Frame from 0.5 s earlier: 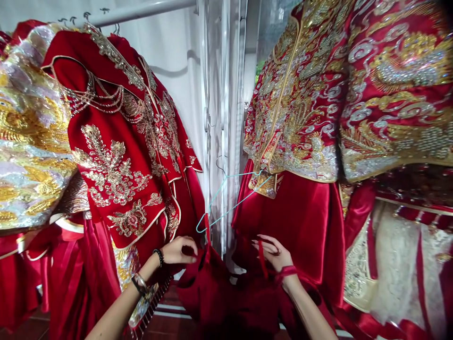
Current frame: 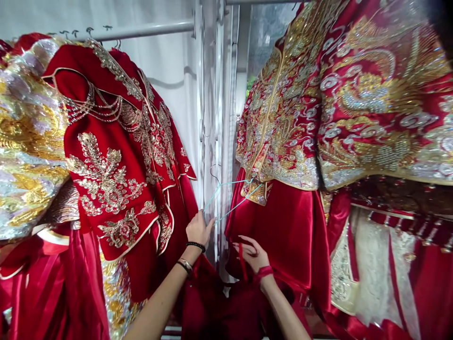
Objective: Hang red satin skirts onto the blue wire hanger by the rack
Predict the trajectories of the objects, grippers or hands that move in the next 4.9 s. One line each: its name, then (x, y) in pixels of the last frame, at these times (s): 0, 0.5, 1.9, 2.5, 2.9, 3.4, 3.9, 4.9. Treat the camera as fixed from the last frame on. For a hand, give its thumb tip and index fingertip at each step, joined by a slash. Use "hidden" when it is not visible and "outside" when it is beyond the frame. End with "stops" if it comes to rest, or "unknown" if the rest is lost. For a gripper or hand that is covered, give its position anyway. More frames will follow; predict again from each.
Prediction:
dark red satin dress with straps: (226, 307) (217, 298) (216, 288) (219, 288) (217, 289) (219, 294) (218, 290) (219, 284)
blue wire hanger: (231, 197) (221, 202) (214, 207) stops
left hand: (214, 218)/(204, 211) (190, 221)/(195, 199) (183, 221)/(189, 200) (185, 222)/(191, 199) (180, 237)/(178, 219) (167, 285)/(161, 291) (157, 248)/(153, 249) (172, 213)/(179, 202)
right hand: (239, 248)/(240, 237) (247, 232)/(249, 222) (248, 216)/(245, 206) (244, 207)/(244, 204) (248, 213)/(242, 206) (243, 214)/(244, 205) (245, 212)/(242, 208) (239, 210)/(233, 207)

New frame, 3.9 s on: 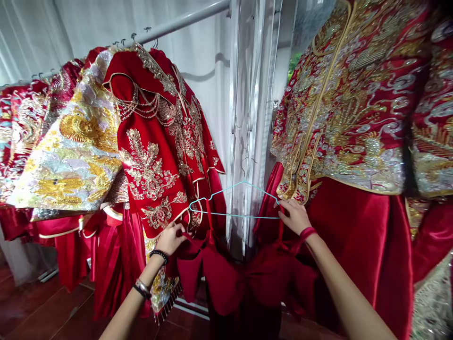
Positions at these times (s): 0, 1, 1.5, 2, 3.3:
dark red satin dress with straps: (246, 285) (247, 280) (248, 280) (258, 279) (245, 274)
left hand: (187, 234)/(184, 234) (201, 204)/(208, 194) (312, 235)/(305, 237) (303, 201)/(299, 208) (200, 219)/(201, 218)
right hand: (280, 210)/(276, 206) (273, 208)/(265, 204) (276, 211)/(269, 202) (280, 213)/(277, 207) (301, 219)/(302, 223)

